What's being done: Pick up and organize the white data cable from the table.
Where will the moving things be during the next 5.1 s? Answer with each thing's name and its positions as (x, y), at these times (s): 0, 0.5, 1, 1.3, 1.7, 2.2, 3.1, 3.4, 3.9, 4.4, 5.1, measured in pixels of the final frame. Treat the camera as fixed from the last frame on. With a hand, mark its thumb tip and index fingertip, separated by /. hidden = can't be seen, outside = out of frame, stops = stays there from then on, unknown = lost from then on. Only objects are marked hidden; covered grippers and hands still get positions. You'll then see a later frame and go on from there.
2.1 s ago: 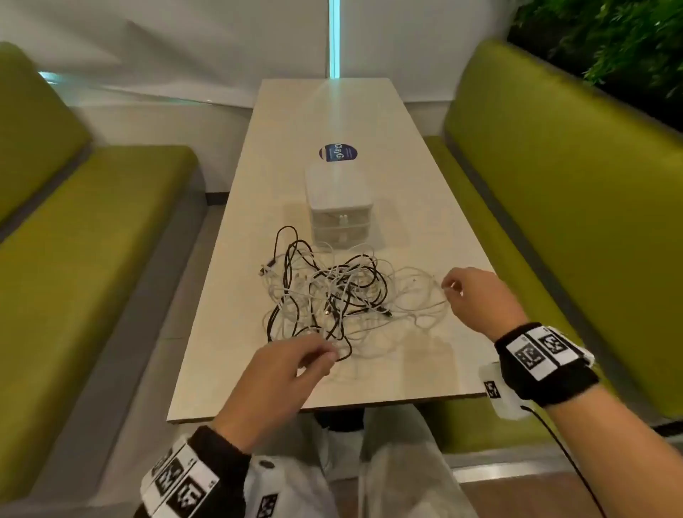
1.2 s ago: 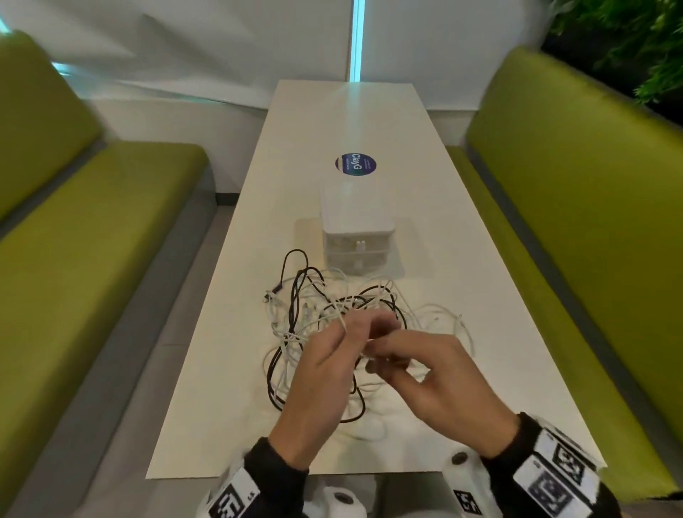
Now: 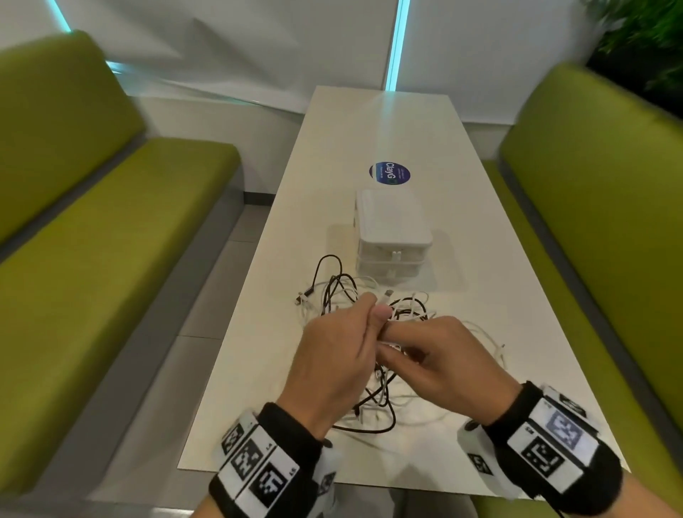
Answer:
white data cable: (381, 326) (328, 298) (384, 312) (391, 306) (369, 277) (404, 253) (403, 277) (371, 279) (346, 248) (373, 232) (384, 293)
tangle of white and black cables: (384, 342) (384, 342) (378, 366) (386, 361) (381, 345) (397, 346) (397, 353) (383, 350) (361, 357) (371, 340) (378, 357)
left hand: (387, 305)/(377, 333) (290, 245)/(293, 279) (385, 282)/(391, 292) (398, 268)/(388, 287) (357, 231)/(353, 267) (402, 220)/(391, 247) (414, 251)/(410, 268) (371, 212)/(358, 243) (317, 131)/(337, 189) (351, 99)/(356, 172) (406, 228)/(396, 247)
right hand: (374, 344)/(374, 352) (367, 308)/(396, 330) (369, 302)/(397, 330) (386, 308)/(410, 335) (378, 276)/(401, 314) (380, 255)/(391, 269) (392, 278)/(407, 296) (386, 281)/(402, 308) (319, 283)/(335, 304) (343, 272)/(356, 299) (369, 275)/(370, 294)

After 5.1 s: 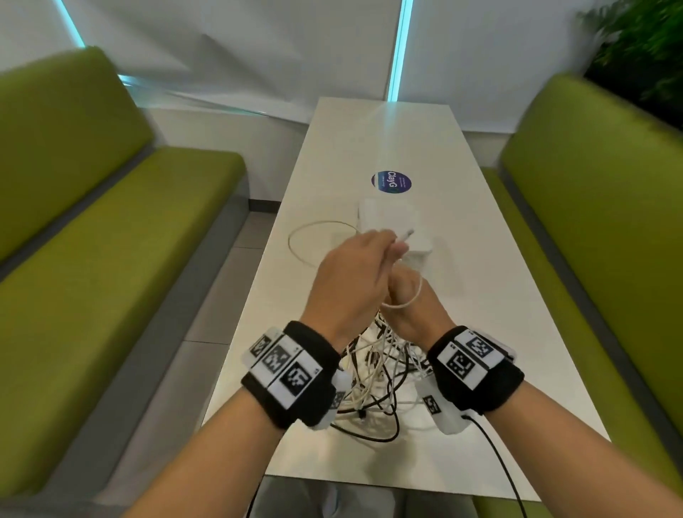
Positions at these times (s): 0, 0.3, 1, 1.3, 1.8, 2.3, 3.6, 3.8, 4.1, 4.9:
white data cable: (384, 299) (406, 310) (366, 268) (333, 226) (365, 308) (360, 411) (374, 503) outside outside outside
tangle of white and black cables: (379, 361) (381, 365) (375, 366) (371, 357) (399, 356) stops
left hand: (404, 238)/(395, 256) (400, 265)/(388, 288) (359, 191)/(363, 229) (320, 122)/(330, 171) (356, 225)/(353, 267) (382, 271)/(370, 322) (416, 361)/(402, 417) (427, 367)/(370, 438) (414, 361)/(364, 450) (409, 360)/(370, 440)
right hand: (370, 282)/(371, 299) (372, 306)/(395, 325) (349, 292)/(358, 309) (376, 297)/(367, 296) (358, 344)/(335, 310) (363, 491)/(346, 488) (400, 513)/(389, 478) outside/(339, 483) outside outside/(343, 454)

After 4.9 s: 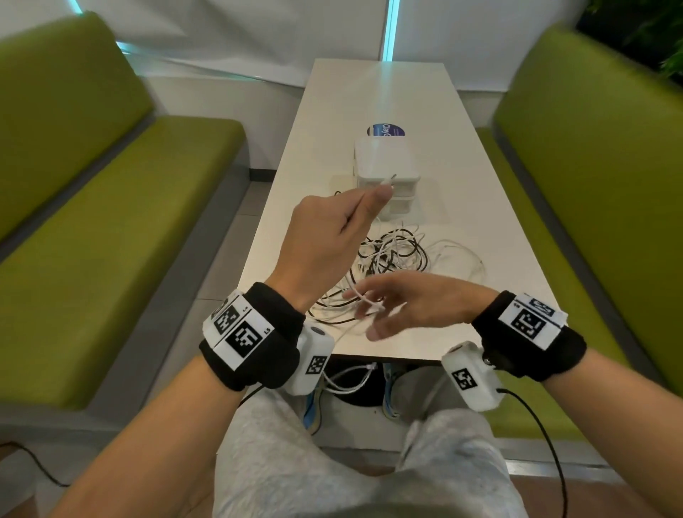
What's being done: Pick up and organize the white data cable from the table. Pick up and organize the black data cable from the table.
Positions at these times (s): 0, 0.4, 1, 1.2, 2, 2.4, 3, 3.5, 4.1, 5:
white data cable: (357, 318) (373, 324) (363, 297) (363, 300) (339, 310) (330, 314) (353, 320) (356, 308) (372, 256) (344, 305)
black data cable: (341, 294) (341, 294) (341, 294) (341, 294) (341, 294) (349, 287) (367, 264) (359, 239) (392, 220) (365, 253)
left hand: (385, 184)/(359, 230) (389, 178)/(391, 214) (395, 193)/(396, 224) (385, 205)/(398, 228) (358, 202)/(367, 236) (347, 205)/(356, 238) (370, 233)/(372, 246) (377, 214)/(377, 248) (369, 163)/(382, 210) (385, 213)/(389, 211)
right hand: (365, 335)/(343, 303) (366, 331)/(364, 352) (425, 284)/(430, 289) (414, 278)/(426, 279) (359, 297)/(366, 303) (349, 297)/(355, 296) (378, 217)/(367, 232) (358, 262)/(361, 273) (381, 252)/(367, 235) (357, 312)/(349, 305)

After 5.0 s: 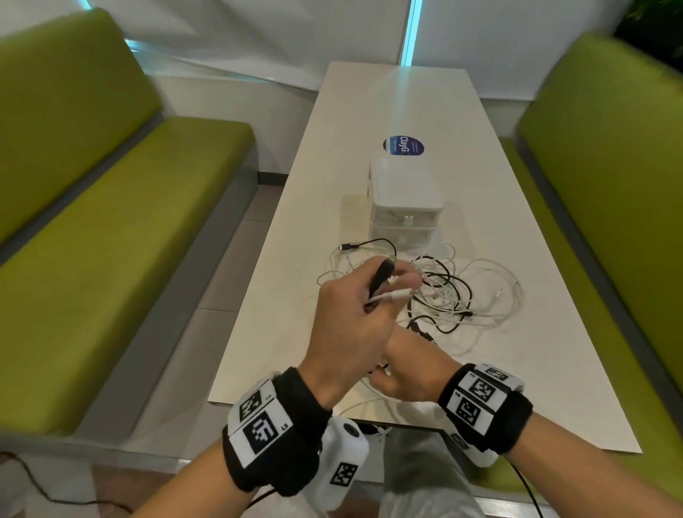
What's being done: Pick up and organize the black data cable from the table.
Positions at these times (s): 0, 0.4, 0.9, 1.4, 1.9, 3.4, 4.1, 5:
white data cable: (357, 404) (366, 397) (339, 402) (334, 381) (334, 413) (339, 401) (344, 399) (325, 387)
black data cable: (382, 310) (390, 323) (398, 334) (391, 312) (388, 340) (388, 319) (387, 323) (382, 299)
tangle of white and black cables: (432, 294) (432, 294) (432, 294) (432, 294) (432, 294) (446, 283) stops
left hand: (413, 280)/(418, 280) (399, 272)/(403, 301) (380, 302)/(382, 307) (333, 270)/(341, 254) (363, 291)/(367, 289) (371, 277)/(384, 254) (371, 291)/(376, 287) (336, 261)/(343, 248)
right hand: (369, 372)/(360, 367) (384, 311)/(378, 315) (378, 320)/(368, 310) (376, 296)/(391, 323) (370, 309)/(374, 324) (386, 287)/(383, 286) (385, 307)/(383, 300) (391, 290)/(400, 295)

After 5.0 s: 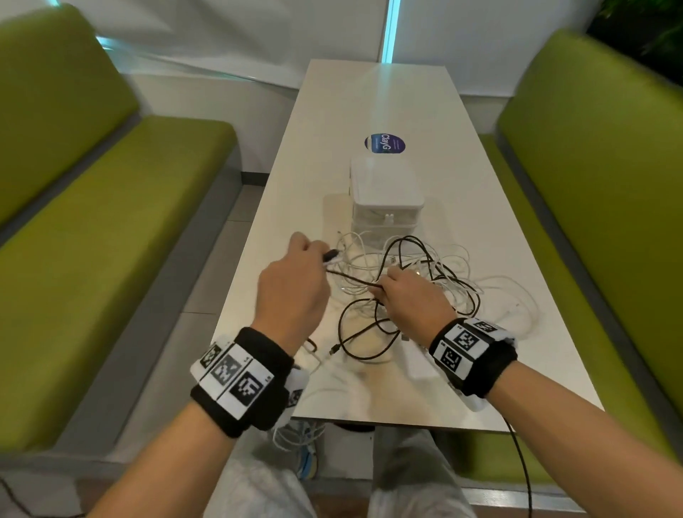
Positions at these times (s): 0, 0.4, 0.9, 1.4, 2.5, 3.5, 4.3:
white data cable: (307, 390) (327, 399) (312, 377) (308, 370) (306, 373) (292, 346) (304, 408)
black data cable: (361, 299) (362, 330) (356, 306) (360, 296) (359, 294) (347, 278) (377, 309)
left hand: (315, 262)/(322, 249) (347, 294)/(351, 292) (316, 257)/(333, 269) (293, 258)/(311, 268) (297, 264)/(311, 272) (257, 242)/(275, 252) (360, 256)/(364, 256)
right hand: (373, 289)/(383, 293) (369, 307)/(369, 300) (383, 291)/(381, 290) (389, 281)/(393, 304) (389, 284)/(383, 285) (393, 261)/(408, 271) (389, 276)/(411, 292)

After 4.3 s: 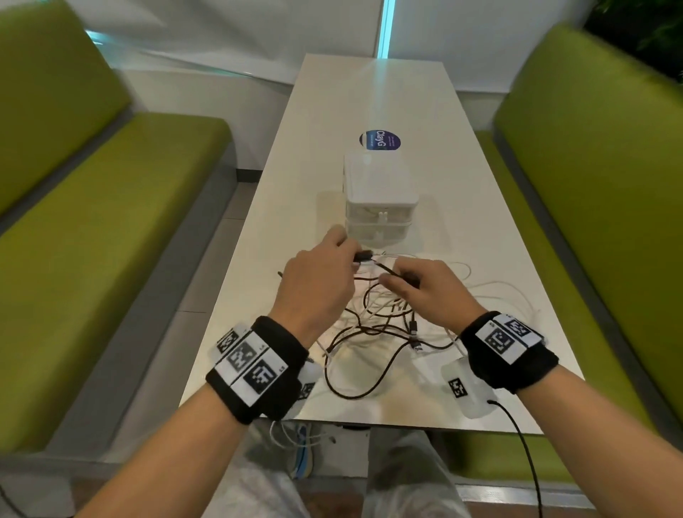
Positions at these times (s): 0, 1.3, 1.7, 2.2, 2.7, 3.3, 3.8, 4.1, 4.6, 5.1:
white data cable: (293, 411) (298, 371) (296, 343) (294, 385) (296, 383) (272, 404) (283, 388) (275, 385) (274, 382) (283, 390)
black data cable: (368, 310) (369, 296) (351, 295) (332, 355) (341, 359) (313, 371) (325, 353) (325, 350) (350, 377) (365, 364)
left hand: (351, 255)/(355, 255) (313, 212)/(329, 222) (248, 192)/(265, 199) (325, 255)/(348, 275) (329, 251)/(351, 272) (297, 236)/(321, 287) (300, 238)/(318, 283) (299, 243)/(315, 284) (297, 237)/(313, 281) (314, 251)/(326, 291)
right hand: (380, 276)/(403, 292) (389, 281)/(390, 293) (406, 273)/(419, 299) (406, 402)/(372, 387) (347, 284)/(347, 283) (303, 359)/(297, 357) (360, 346)/(359, 353) (354, 311)/(355, 312) (379, 350)/(366, 337) (435, 347)/(445, 359)

